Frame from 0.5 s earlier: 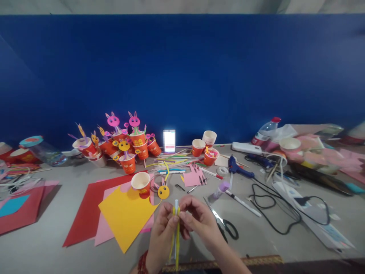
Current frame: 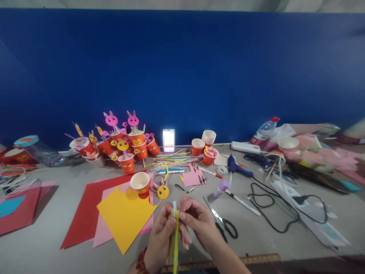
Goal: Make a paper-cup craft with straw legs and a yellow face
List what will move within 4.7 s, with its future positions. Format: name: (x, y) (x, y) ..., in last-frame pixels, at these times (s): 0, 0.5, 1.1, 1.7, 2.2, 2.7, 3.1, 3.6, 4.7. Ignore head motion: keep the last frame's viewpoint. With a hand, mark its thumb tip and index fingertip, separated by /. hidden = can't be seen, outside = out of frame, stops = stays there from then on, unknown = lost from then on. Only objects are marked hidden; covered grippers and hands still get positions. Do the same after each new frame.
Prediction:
bundle of yellow and pale blue straws: (175, 235) (174, 240) (176, 238) (178, 231) (180, 227) (182, 223) (182, 219) (182, 216) (181, 210)
left hand: (174, 216)/(176, 218) (175, 222)/(181, 210) (182, 220)/(177, 221) (184, 223)/(182, 226) (186, 226)/(184, 227) (188, 228)/(187, 233) (173, 219)/(177, 229) (179, 219)/(175, 231) (174, 218)/(175, 222)
right hand: (182, 214)/(184, 215) (179, 225)/(177, 207) (178, 212)/(185, 218) (176, 202)/(183, 213) (176, 201)/(183, 210) (178, 197)/(186, 206) (180, 194)/(187, 204) (181, 194)/(188, 203) (183, 189)/(188, 200)

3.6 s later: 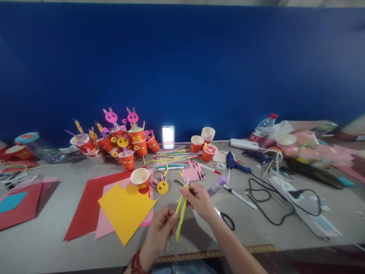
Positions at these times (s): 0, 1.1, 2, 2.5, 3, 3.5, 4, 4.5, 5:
bundle of yellow and pale blue straws: (181, 209) (180, 204) (177, 200) (177, 198) (177, 197) (177, 197) (179, 196) (180, 196) (184, 195)
left hand: (178, 212)/(174, 223) (173, 211)/(174, 215) (172, 212)/(172, 207) (171, 207)/(174, 206) (169, 208)/(173, 209) (169, 206)/(172, 206) (168, 208)/(171, 210) (169, 209)/(173, 212) (147, 183)/(135, 169)
right hand: (180, 188)/(187, 197) (182, 183)/(186, 194) (181, 182)/(185, 193) (181, 181)/(185, 193) (182, 182)/(186, 194) (181, 182)/(186, 195) (183, 181)/(187, 195) (183, 181)/(188, 195) (190, 179)/(192, 189)

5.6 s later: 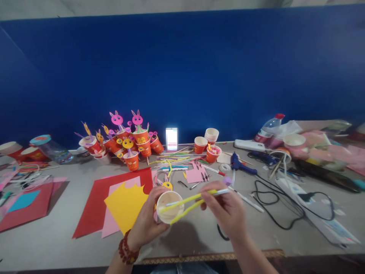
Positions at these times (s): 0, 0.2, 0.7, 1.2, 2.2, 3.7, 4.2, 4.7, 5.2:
bundle of yellow and pale blue straws: (193, 200) (186, 202) (181, 204) (181, 203) (179, 204) (179, 202) (180, 210) (187, 209) (193, 206)
left hand: (172, 216)/(168, 193) (175, 223)/(172, 197) (179, 228)/(172, 197) (178, 225)/(171, 195) (177, 224)/(171, 195) (178, 224)/(171, 195) (179, 225)/(169, 194) (176, 231)/(166, 194) (176, 231)/(166, 194)
right hand: (205, 192)/(202, 195) (190, 192)/(187, 196) (182, 195)/(182, 198) (183, 194)/(184, 199) (182, 196)/(182, 199) (182, 192)/(183, 197) (175, 210)/(168, 206) (178, 206)/(173, 207) (186, 201)/(183, 205)

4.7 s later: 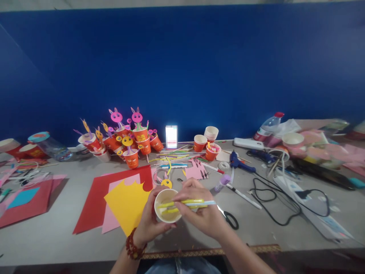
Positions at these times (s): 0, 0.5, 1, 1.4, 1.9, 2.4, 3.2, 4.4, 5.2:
bundle of yellow and pale blue straws: (186, 205) (192, 202) (189, 210) (192, 216) (192, 214) (190, 214) (185, 208) (181, 203) (178, 202)
red paper cup with white inside: (168, 206) (168, 206) (167, 205) (169, 206) (170, 203) (170, 203) (169, 208) (180, 224) (182, 225)
left hand: (175, 226)/(165, 191) (175, 226)/(166, 190) (175, 224)/(165, 190) (178, 223)/(168, 191) (178, 212)/(167, 189) (179, 213)/(169, 190) (174, 235)/(164, 192) (178, 257)/(174, 201) (184, 263)/(183, 205)
right hand: (178, 202)/(172, 203) (186, 197)/(182, 201) (173, 206)/(170, 206) (171, 204)/(167, 209) (169, 204)/(169, 208) (170, 206)/(169, 210) (172, 209)/(174, 210) (182, 206)/(183, 208) (181, 198)/(182, 203)

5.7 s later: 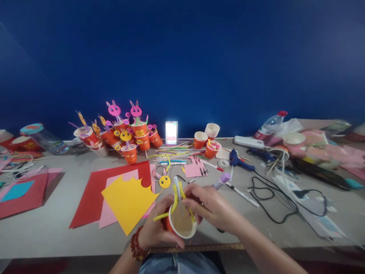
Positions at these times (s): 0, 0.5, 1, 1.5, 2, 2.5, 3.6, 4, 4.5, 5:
bundle of yellow and pale blue straws: (179, 199) (177, 200) (176, 206) (177, 196) (182, 198) (179, 210) (177, 218) (175, 213) stops
left hand: (181, 254)/(180, 201) (180, 251)/(179, 199) (179, 248)/(175, 197) (177, 249)/(173, 197) (177, 253)/(172, 197) (172, 266)/(170, 201) (181, 261)/(173, 198) (180, 262)/(172, 199) (181, 264)/(173, 199) (181, 260)/(173, 199)
right hand: (182, 200)/(185, 205) (179, 207)/(185, 215) (176, 214)/(179, 214) (177, 202)/(185, 209) (179, 205)/(179, 208) (178, 211)/(179, 216) (173, 218)/(172, 218) (175, 213)/(177, 218) stops

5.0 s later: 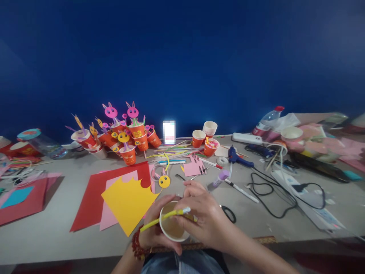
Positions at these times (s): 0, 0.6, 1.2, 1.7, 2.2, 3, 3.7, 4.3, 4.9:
bundle of yellow and pale blue straws: (175, 213) (174, 213) (173, 207) (172, 205) (162, 191) (169, 192) (176, 193) (176, 216) (175, 210)
red paper cup with white inside: (175, 222) (174, 222) (174, 218) (173, 213) (165, 209) (169, 206) (176, 206) (176, 224) (174, 218)
left hand: (181, 259)/(171, 198) (179, 260)/(171, 197) (175, 253)/(171, 194) (176, 245)/(168, 192) (162, 220)/(161, 183) (163, 213)/(165, 185) (154, 200)/(167, 183) (164, 238)/(170, 198) (161, 235)/(169, 201)
right hand: (173, 214)/(175, 218) (173, 214)/(175, 219) (171, 210)/(179, 217) (168, 212)/(178, 220) (182, 199)/(185, 211) (184, 202)/(185, 188) (176, 214)/(173, 187) (178, 235)/(177, 193) (178, 208)/(179, 209)

